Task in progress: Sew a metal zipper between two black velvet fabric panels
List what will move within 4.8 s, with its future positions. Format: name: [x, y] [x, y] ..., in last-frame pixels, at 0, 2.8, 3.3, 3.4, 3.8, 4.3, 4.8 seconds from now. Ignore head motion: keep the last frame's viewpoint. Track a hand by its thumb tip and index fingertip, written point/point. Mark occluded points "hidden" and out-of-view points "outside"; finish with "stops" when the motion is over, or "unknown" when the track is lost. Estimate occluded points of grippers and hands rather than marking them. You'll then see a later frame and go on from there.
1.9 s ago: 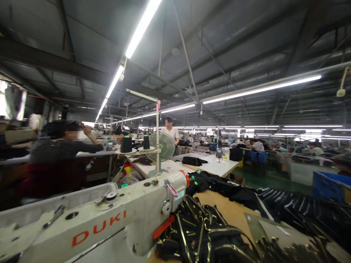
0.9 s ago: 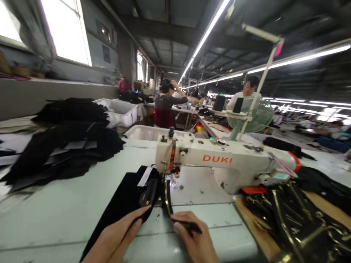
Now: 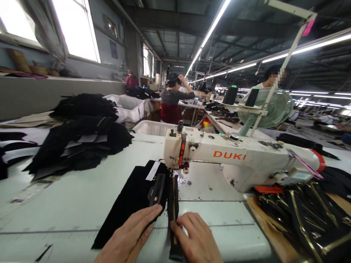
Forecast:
black velvet panel with leather tab and white label: [134, 201] hidden [142, 183] [143, 183] [144, 186] [143, 185] [144, 179]
gold metal zipper with black tape: [174, 212] [173, 196] [172, 199] [173, 199] [171, 207] [171, 199] [172, 193]
right hand: [178, 229]/[171, 226] [183, 184]/[175, 179] [179, 179]/[176, 176] [180, 180]/[176, 176] [180, 179]/[175, 175] [180, 168]/[178, 165] [182, 190]/[172, 180]

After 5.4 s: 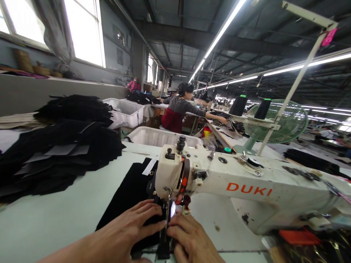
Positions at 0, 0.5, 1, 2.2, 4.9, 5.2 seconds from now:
black velvet panel with leather tab and white label: [133, 196] [135, 189] [136, 190] [136, 198] outside outside
gold metal zipper with black tape: [166, 223] [166, 215] [167, 215] [167, 212] outside outside
left hand: outside/[169, 225] [145, 261]/[165, 216] [148, 258]/[165, 213] [149, 206]/[160, 192] outside outside/[157, 248]
right hand: [182, 244]/[165, 242] [177, 236]/[164, 220] [179, 233]/[166, 217] [187, 226]/[172, 216] outside/[164, 241] [172, 250]/[164, 231]

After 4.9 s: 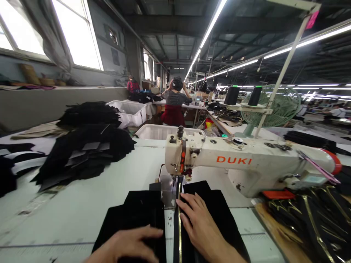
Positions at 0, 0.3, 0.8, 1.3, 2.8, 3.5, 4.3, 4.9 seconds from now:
black velvet panel with leather tab and white label: [211, 223] [208, 225] [212, 237] [212, 242] [202, 200] [202, 196] stops
gold metal zipper with black tape: [179, 223] [180, 228] [181, 229] [177, 234] [175, 198] stops
plain black velvet panel: [133, 223] [132, 234] [125, 260] [129, 251] [146, 199] [147, 197] [147, 196] [148, 193]
left hand: [148, 249]/[158, 242] [155, 223]/[170, 204] [156, 222]/[154, 214] [165, 210]/[166, 216] [170, 213]/[177, 192] [172, 211]/[175, 193] [172, 212]/[177, 193] [171, 205]/[178, 185]
right hand: [183, 214]/[175, 201] [181, 206]/[174, 196] [183, 206]/[179, 196] [179, 221]/[174, 206] [174, 210]/[172, 203] [174, 208]/[174, 198] [176, 210]/[176, 198] [178, 198]/[174, 187]

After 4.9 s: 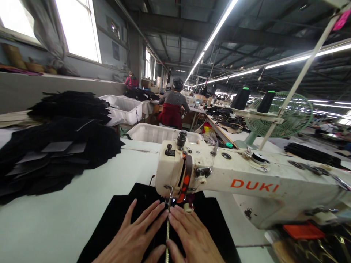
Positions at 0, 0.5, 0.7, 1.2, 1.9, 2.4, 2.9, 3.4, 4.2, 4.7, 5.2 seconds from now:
black velvet panel with leather tab and white label: [205, 230] [204, 228] [205, 229] outside outside outside [212, 262] [206, 235] [203, 212] [204, 208] [205, 210]
gold metal zipper with black tape: [168, 232] [168, 233] [168, 233] outside outside outside [167, 249] [168, 227] [169, 206] [168, 201] [168, 202]
plain black velvet panel: [127, 226] [127, 227] [126, 227] outside outside outside hidden hidden [134, 202] [135, 195] [135, 194]
left hand: [161, 245]/[172, 214] [162, 241]/[173, 212] [162, 240]/[172, 212] outside outside outside unknown
right hand: [171, 236]/[167, 215] [176, 234]/[167, 214] [172, 235]/[167, 214] outside outside outside outside outside [170, 224]/[165, 224] [173, 216]/[168, 210] [173, 215]/[170, 210]

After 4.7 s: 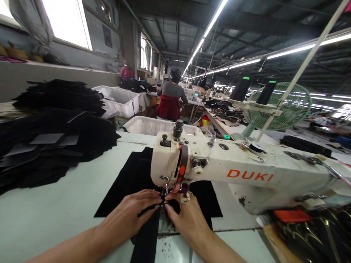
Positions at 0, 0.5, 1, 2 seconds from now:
left hand: [157, 208]/[165, 202] [152, 212]/[168, 205] [154, 212]/[170, 203] [149, 209]/[167, 206]
right hand: [170, 205]/[166, 199] [170, 204]/[167, 200] [171, 200]/[171, 191] [171, 202]/[163, 197]

